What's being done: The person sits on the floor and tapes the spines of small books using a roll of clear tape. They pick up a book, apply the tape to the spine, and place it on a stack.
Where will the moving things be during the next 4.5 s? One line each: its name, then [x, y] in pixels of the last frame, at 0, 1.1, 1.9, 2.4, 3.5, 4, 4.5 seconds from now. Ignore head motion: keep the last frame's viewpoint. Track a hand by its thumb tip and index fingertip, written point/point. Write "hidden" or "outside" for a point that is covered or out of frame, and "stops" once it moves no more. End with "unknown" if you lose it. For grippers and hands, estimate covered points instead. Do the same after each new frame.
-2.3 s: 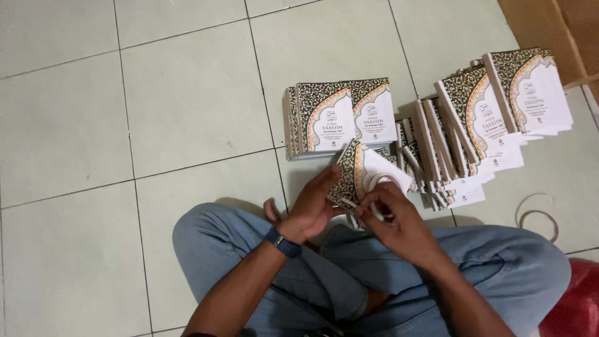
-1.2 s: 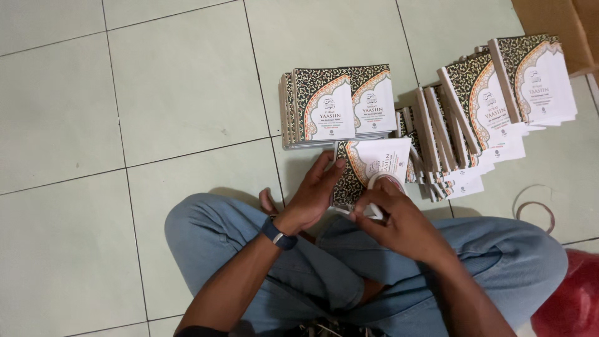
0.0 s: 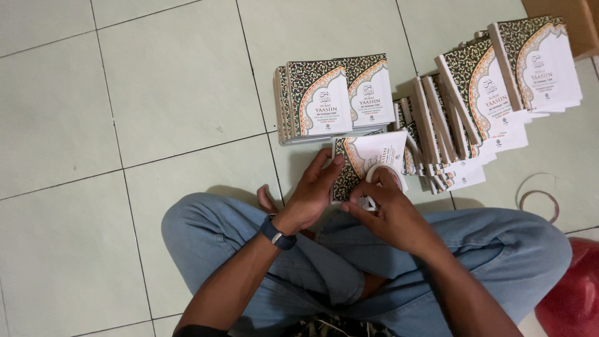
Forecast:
roll of tape: [384, 184] [384, 183] [380, 185] [378, 190] hidden [354, 216] [348, 233]
small Yaasiin book with patterned cover: [369, 168] [368, 168] [373, 162] [377, 156] [349, 145] [324, 132] [316, 128]
left hand: [335, 155]/[345, 153] [337, 156]/[347, 153] [357, 170]/[355, 146] [360, 185]/[360, 151] [317, 164]/[319, 138] [273, 140]/[280, 121] [272, 134]/[281, 115]
right hand: [347, 205]/[353, 202] [339, 203]/[354, 202] [348, 196]/[357, 196] [360, 182]/[357, 186] [344, 192]/[336, 197] [341, 191]/[333, 212] [335, 205]/[327, 231]

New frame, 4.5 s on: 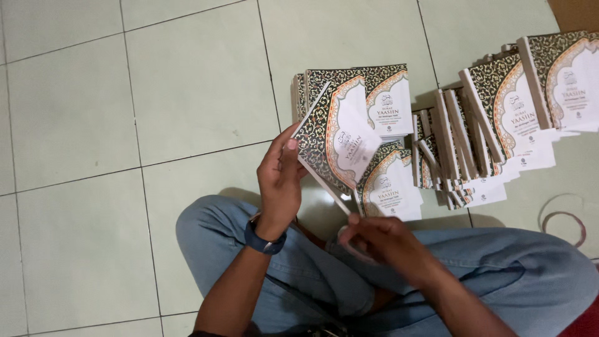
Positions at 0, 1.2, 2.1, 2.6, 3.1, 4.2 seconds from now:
roll of tape: [363, 246] [371, 232] [367, 227] [375, 212] [375, 212] [394, 201]
small Yaasiin book with patterned cover: [336, 139] [342, 146] [343, 146] [348, 144] [347, 148] [346, 140]
left hand: [292, 144]/[300, 123] [290, 145]/[282, 119] [285, 142]/[286, 122] [322, 154]/[301, 118] [285, 138]/[297, 121] [371, 186]/[355, 173]
right hand: [350, 217]/[341, 243] [353, 210]/[352, 210] [348, 201]/[350, 209] [355, 204]/[361, 214] [352, 208]/[358, 217] [373, 199]/[370, 199]

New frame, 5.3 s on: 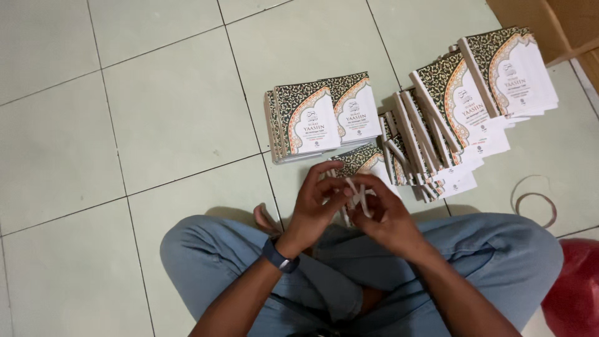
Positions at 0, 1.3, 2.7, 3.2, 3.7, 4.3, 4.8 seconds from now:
roll of tape: [363, 199] [377, 188] [368, 188] [363, 229] [373, 257] [385, 219] [391, 187]
small Yaasiin book with patterned cover: [308, 117] [308, 117] [299, 127] [283, 134] [334, 176] [346, 186] [359, 173]
left hand: [350, 190]/[340, 160] [339, 176]/[336, 144] [267, 115]/[263, 125] [259, 120]/[235, 120] [285, 164]/[285, 154] [313, 177]/[313, 173] [337, 183]/[339, 167]
right hand: [349, 213]/[350, 181] [362, 177]/[362, 173] [353, 190]/[360, 179] [345, 219]/[347, 211] [379, 267]/[379, 258] [374, 226]/[368, 226] [360, 216]/[358, 214]

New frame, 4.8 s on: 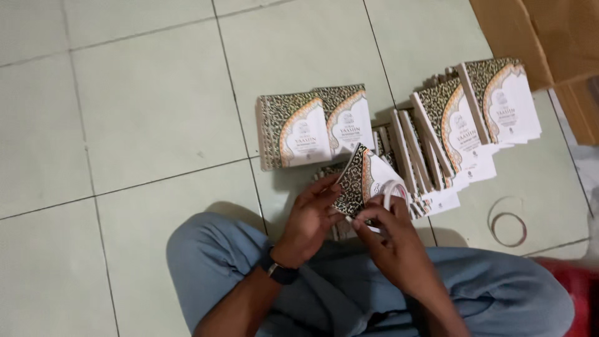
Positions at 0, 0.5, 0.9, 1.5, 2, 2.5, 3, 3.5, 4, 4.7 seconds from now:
roll of tape: [391, 200] [398, 202] [400, 204] [395, 202] [390, 201] [390, 201] [389, 201] [395, 207] [385, 219] [370, 251]
small Yaasiin book with patterned cover: [367, 183] [372, 193] [374, 195] [374, 192] [374, 193] [375, 192] [374, 192] [379, 190] [381, 190] [335, 173]
left hand: [338, 191]/[340, 175] [347, 203]/[352, 188] [348, 208]/[355, 194] [347, 207]/[352, 193] [346, 207]/[351, 193] [350, 203]/[355, 188] [348, 203]/[353, 190] [355, 216]/[361, 191] [348, 215]/[351, 186] [308, 189]/[307, 162]
right hand: [358, 226]/[356, 223] [353, 224]/[352, 220] [350, 225]/[349, 220] [345, 220]/[348, 219] [346, 220]/[347, 220] [345, 219]/[348, 218] [343, 217]/[347, 215] [357, 217]/[358, 217] [359, 224]/[356, 214] [352, 239]/[340, 243]

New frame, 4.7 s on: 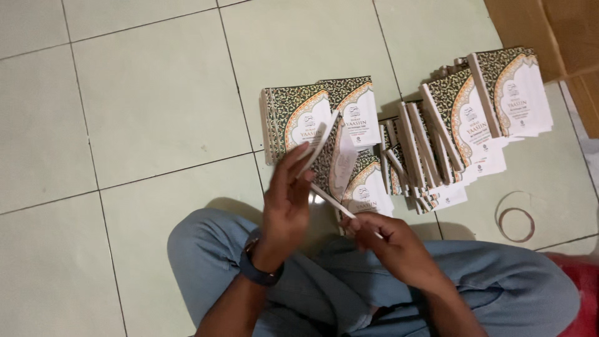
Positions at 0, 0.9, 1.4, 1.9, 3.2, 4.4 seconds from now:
roll of tape: [373, 236] [351, 274] [345, 289] [352, 271] [351, 260] [346, 243]
small Yaasiin book with patterned cover: [335, 159] [336, 160] [315, 160] [327, 166] [329, 167] [338, 165]
left hand: [308, 177]/[305, 149] [291, 166]/[285, 150] [292, 164]/[286, 157] [289, 165]/[279, 166] [282, 166]/[270, 170] [306, 174]/[294, 144]
right hand: [355, 225]/[342, 229] [350, 238]/[335, 266] [350, 249]/[335, 276] [348, 242]/[333, 263] [348, 232]/[353, 225] [351, 225]/[349, 227]

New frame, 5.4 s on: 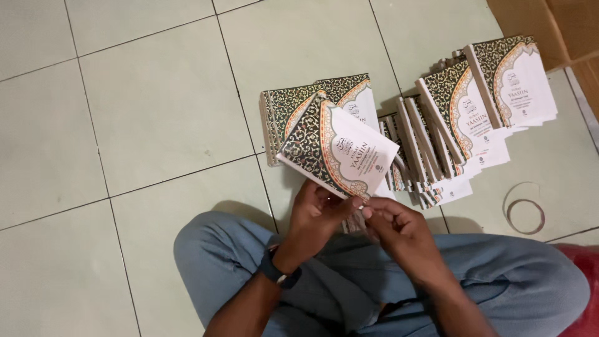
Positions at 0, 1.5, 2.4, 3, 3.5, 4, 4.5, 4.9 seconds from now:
roll of tape: [367, 220] [386, 216] [392, 213] [404, 204] [407, 202] [393, 207] [386, 212] [383, 210]
small Yaasiin book with patterned cover: [339, 150] [359, 182] stops
small Yaasiin book with patterned cover: [290, 112] [290, 112] [290, 112] [290, 112] [300, 122] [296, 124] stops
left hand: [357, 201]/[347, 175] [368, 201]/[364, 176] [368, 201]/[371, 199] [375, 198]/[391, 193] [289, 104]/[267, 81] [266, 108]/[258, 97] [258, 112]/[250, 103] [271, 113]/[250, 101]
right hand: [365, 213]/[359, 207] [370, 220]/[370, 196] [375, 204]/[377, 201] [388, 200]/[390, 199] [389, 194]/[392, 198] [376, 199]/[378, 202] [369, 203]/[370, 207] [366, 202]/[364, 205]

